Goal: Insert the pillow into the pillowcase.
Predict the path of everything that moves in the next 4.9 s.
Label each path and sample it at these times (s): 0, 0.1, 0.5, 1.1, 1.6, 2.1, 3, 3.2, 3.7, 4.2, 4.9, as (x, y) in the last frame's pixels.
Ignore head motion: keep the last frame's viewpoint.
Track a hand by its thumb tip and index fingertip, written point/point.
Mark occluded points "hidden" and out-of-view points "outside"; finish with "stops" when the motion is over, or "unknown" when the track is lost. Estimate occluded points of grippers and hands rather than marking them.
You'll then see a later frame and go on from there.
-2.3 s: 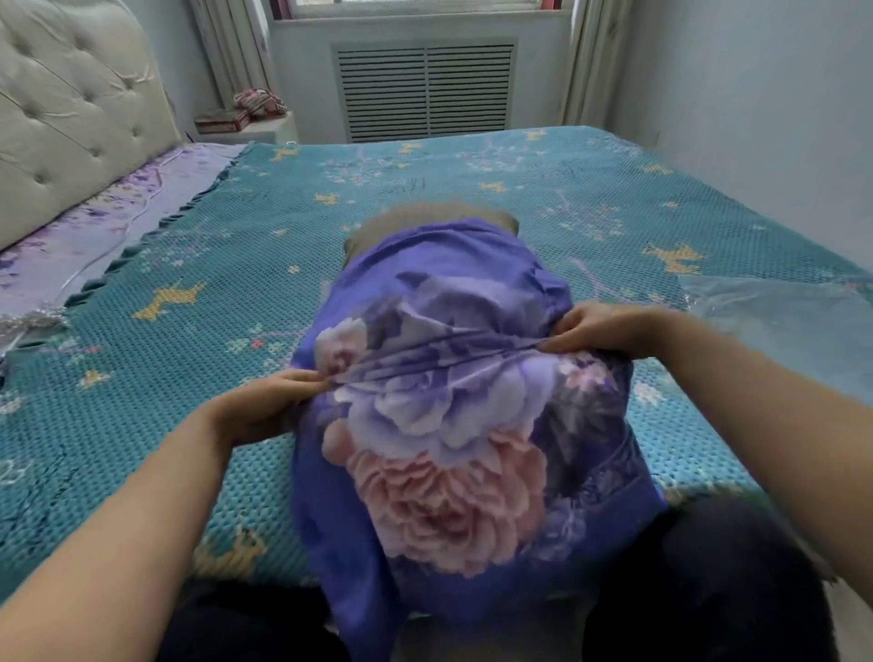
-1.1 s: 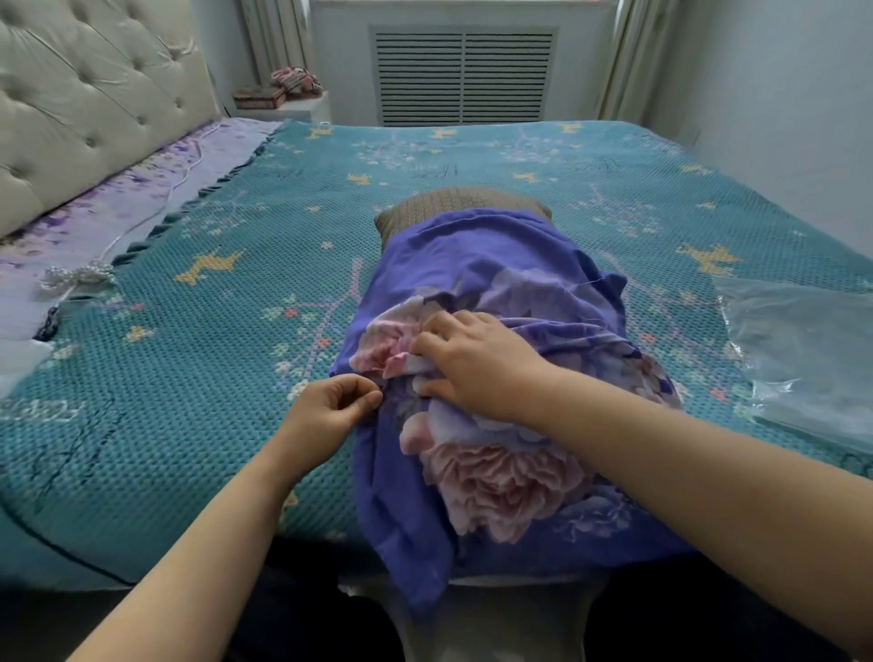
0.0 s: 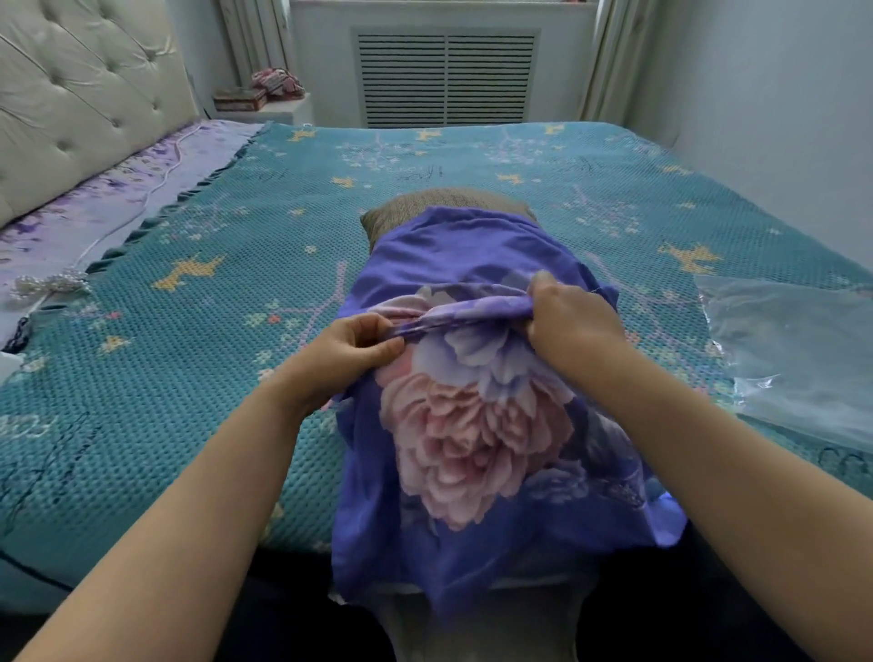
purple floral pillowcase: (477, 385) (476, 386) (481, 386) (472, 393) (471, 392) (469, 393) (483, 390) (471, 393) (485, 407) (478, 392) (494, 401)
dark floral pillow with woven back: (447, 207) (447, 207) (447, 207) (447, 207) (447, 207) (447, 207) (456, 210) (465, 212) (470, 218) stops
left hand: (410, 345)/(394, 344) (410, 329)/(407, 332) (411, 377)/(405, 368) (393, 413)/(369, 403) (375, 405)/(364, 425) (380, 382)/(393, 405) (416, 383)/(405, 366) (392, 351)/(399, 365) (406, 418)/(393, 406) (397, 390)/(393, 406) (357, 397)/(376, 419)
right hand: (539, 302)/(541, 288) (529, 295)/(531, 287) (516, 359)/(547, 345) (508, 333)/(498, 324) (509, 338)/(501, 329) (516, 346)/(509, 337) (586, 327)/(569, 329) (528, 339)/(531, 368) (588, 432)/(621, 427) (592, 381)/(597, 381) (651, 383)/(643, 401)

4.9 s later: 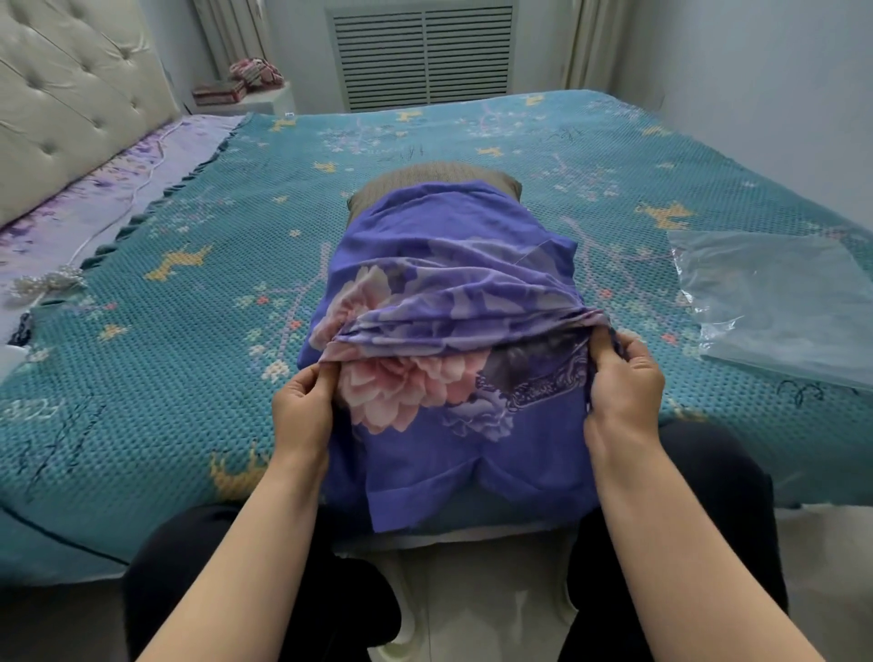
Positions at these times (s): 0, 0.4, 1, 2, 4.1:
purple floral pillowcase: (457, 348) (459, 334) (455, 331) (462, 332) (515, 247)
dark floral pillow with woven back: (434, 179) (429, 174) (425, 173) (428, 180) (444, 131)
left hand: (333, 354)/(351, 373) (349, 324)/(370, 334) (394, 340)/(384, 315) (386, 318)/(378, 323) (412, 298)/(440, 294)
right hand: (600, 320)/(591, 336) (554, 286)/(546, 307) (537, 352)/(560, 281) (524, 290)/(513, 300) (345, 263)/(352, 248)

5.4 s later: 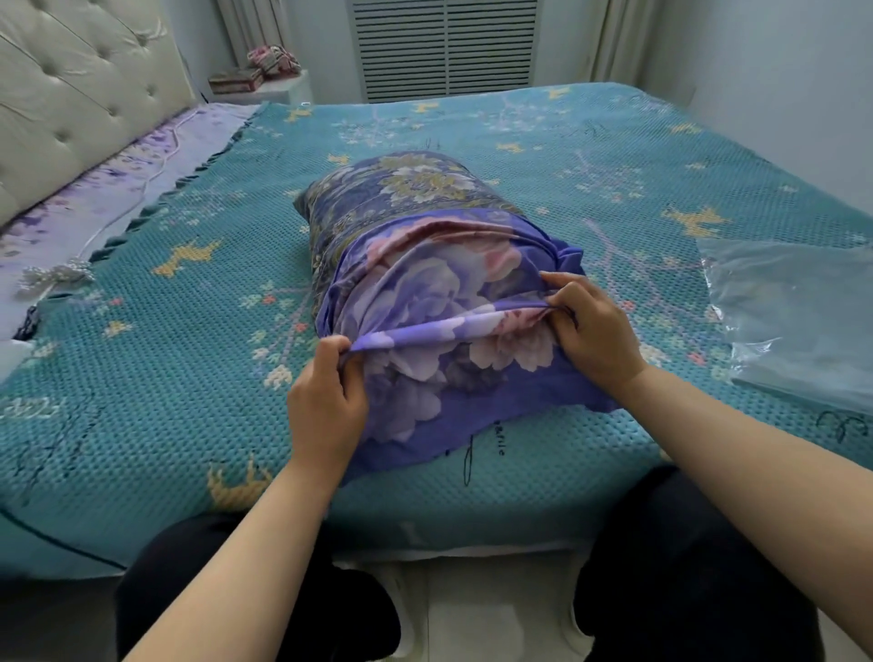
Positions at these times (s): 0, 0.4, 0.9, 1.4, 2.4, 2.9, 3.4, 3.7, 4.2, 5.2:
purple floral pillowcase: (450, 328) (449, 324) (446, 304) (444, 320) (398, 298) (415, 305) (419, 314) (436, 329) (433, 321) (576, 272)
dark floral pillow with woven back: (409, 212) (412, 211) (413, 202) (408, 213) (400, 204) (387, 205) (402, 212) (397, 219) (400, 214) (426, 231)
left hand: (352, 352)/(346, 345) (391, 313)/(371, 324) (392, 263)/(379, 284) (374, 288)/(375, 312) (433, 288)/(447, 290) (427, 290)/(428, 297) (495, 303)/(497, 300) (439, 300)/(462, 281) (357, 295)/(344, 307) (486, 304)/(480, 331)
right hand: (550, 306)/(549, 305) (521, 287)/(530, 284) (534, 268)/(539, 279) (515, 301)/(511, 308) (488, 263)/(457, 287) (509, 204)/(515, 243) (564, 370)/(552, 364) (401, 408)/(395, 399) (395, 374)/(392, 363) (550, 310)/(520, 316)

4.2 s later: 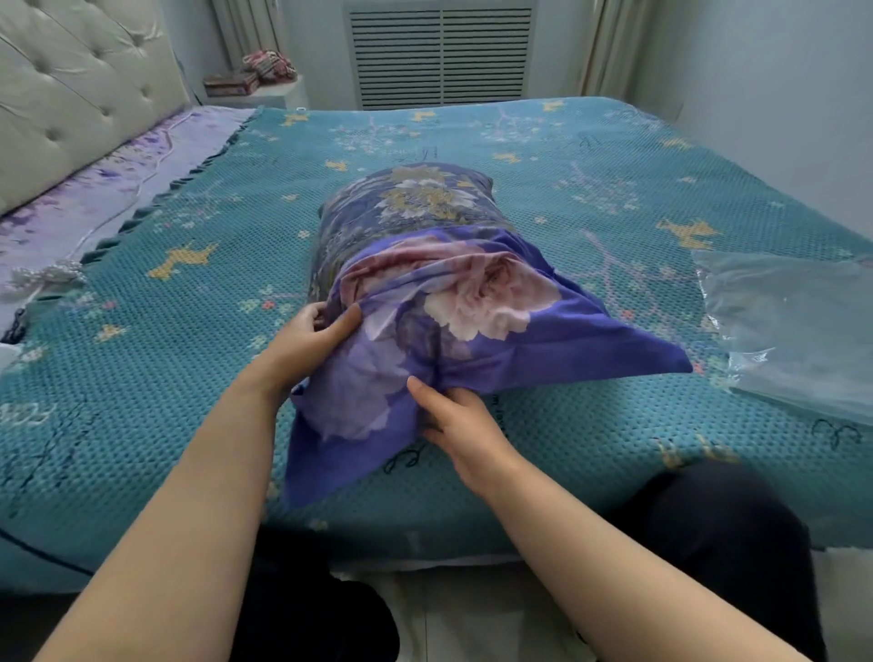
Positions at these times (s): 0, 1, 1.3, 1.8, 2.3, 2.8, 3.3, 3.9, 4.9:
purple floral pillowcase: (443, 328) (582, 281) (589, 275) (568, 286) (570, 338) (601, 403) (579, 409) (586, 419) (567, 388)
dark floral pillow with woven back: (412, 221) (435, 239) (440, 226) (367, 244) (385, 247) (421, 266) (395, 251) (396, 262) (389, 254)
left hand: (369, 301)/(352, 313) (493, 311)/(486, 338) (492, 274)/(496, 300) (399, 221)/(397, 234) (471, 242)/(464, 211) (548, 290)/(507, 298) (586, 222)/(557, 214) (597, 253)/(537, 261) (557, 194)/(535, 219)
right hand: (406, 381)/(402, 369) (557, 319)/(527, 324) (596, 308)/(565, 312) (734, 303)/(732, 285) (714, 331)/(755, 300) (666, 218)/(644, 224) (628, 217)/(629, 252) (707, 382)/(706, 375) (696, 264)/(681, 259)

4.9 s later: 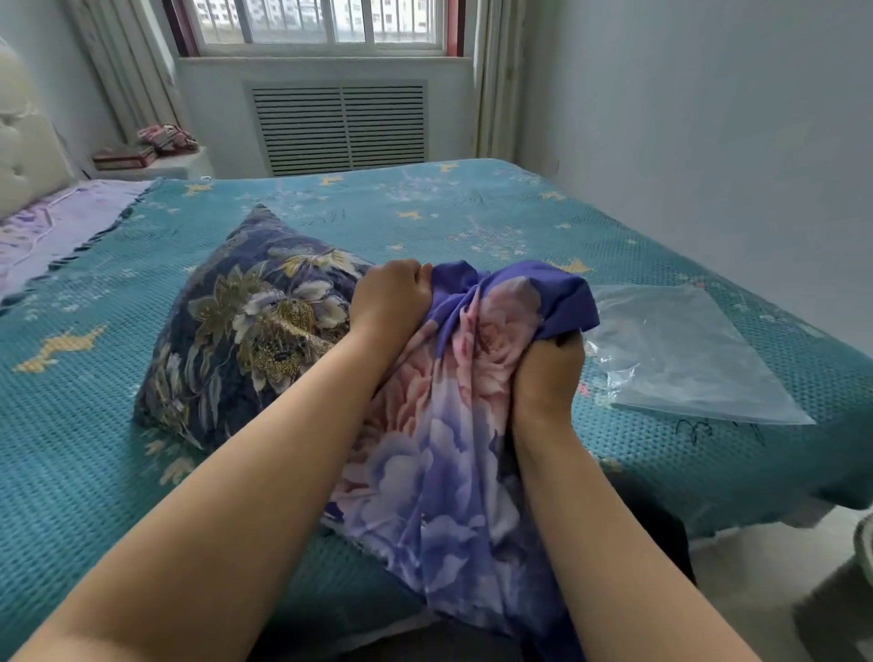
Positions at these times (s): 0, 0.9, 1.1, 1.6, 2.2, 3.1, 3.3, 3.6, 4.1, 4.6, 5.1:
purple floral pillowcase: (457, 430) (428, 356) (436, 356) (451, 361) (456, 365) (485, 368) (481, 365) (473, 370) (397, 378) (358, 380) (350, 374)
dark floral pillow with woven back: (273, 328) (221, 353) (234, 330) (236, 327) (270, 331) (285, 343) (288, 339) (283, 340) (313, 241) (261, 274) (252, 274)
left hand: (424, 259)/(412, 281) (203, 248)/(211, 278) (312, 235)/(324, 276) (316, 295)/(296, 329) (358, 368)/(359, 368) (450, 382)/(438, 421) (462, 401)/(451, 407) (401, 408)/(347, 420) (310, 352)/(281, 328) (304, 453)/(287, 466) (276, 456)/(277, 470)
right hand: (538, 309)/(529, 306) (588, 243)/(567, 253) (549, 227)/(554, 238) (568, 250)/(564, 260) (470, 388)/(505, 370) (427, 411)/(427, 407) (449, 416)/(448, 415) (536, 382)/(588, 378) (363, 457)/(376, 428) (328, 448)/(333, 431) (283, 447)/(297, 418)

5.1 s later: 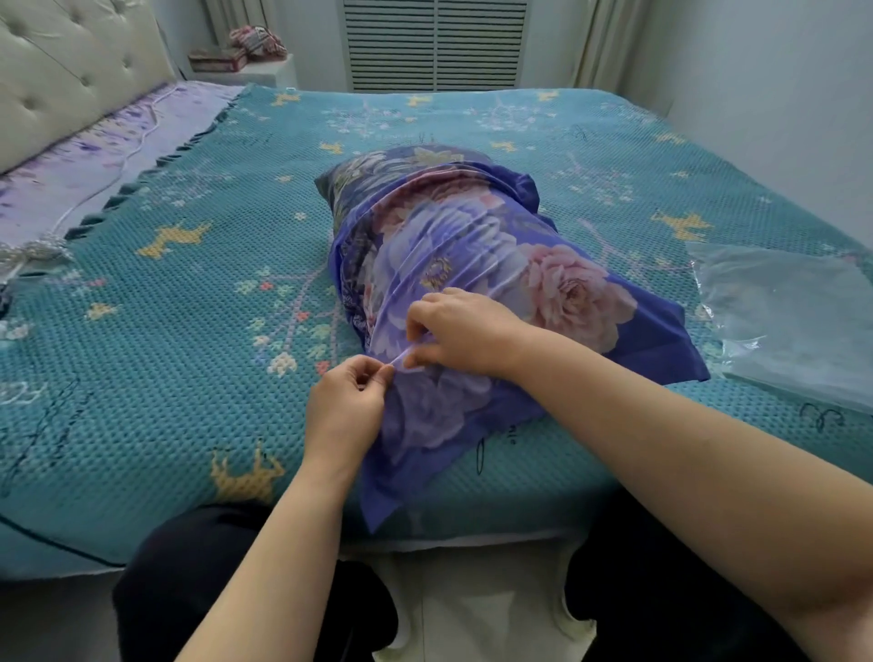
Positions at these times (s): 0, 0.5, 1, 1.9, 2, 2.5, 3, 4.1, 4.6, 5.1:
purple floral pillowcase: (471, 293) (472, 292) (488, 297) (493, 297) (493, 298) (487, 302) (500, 295) (557, 302) (568, 288) (565, 284)
dark floral pillow with woven back: (389, 172) (395, 168) (406, 167) (407, 168) (406, 168) (393, 169) (405, 166) (414, 189) (371, 191) (280, 142)
left hand: (389, 364)/(388, 377) (385, 356)/(386, 373) (433, 314)/(447, 349) (426, 349)/(431, 343) (429, 346)/(435, 340) (433, 346)/(433, 339) (445, 323)/(437, 326) (386, 218)/(370, 261) (416, 302)/(418, 284) (473, 56)/(455, 17)
right hand: (401, 355)/(413, 330) (412, 300)/(420, 298) (477, 425)/(471, 454) (468, 438)/(466, 460) (459, 408)/(456, 425) (437, 384)/(445, 382) (453, 350)/(478, 380) (735, 295)/(673, 353) unknown

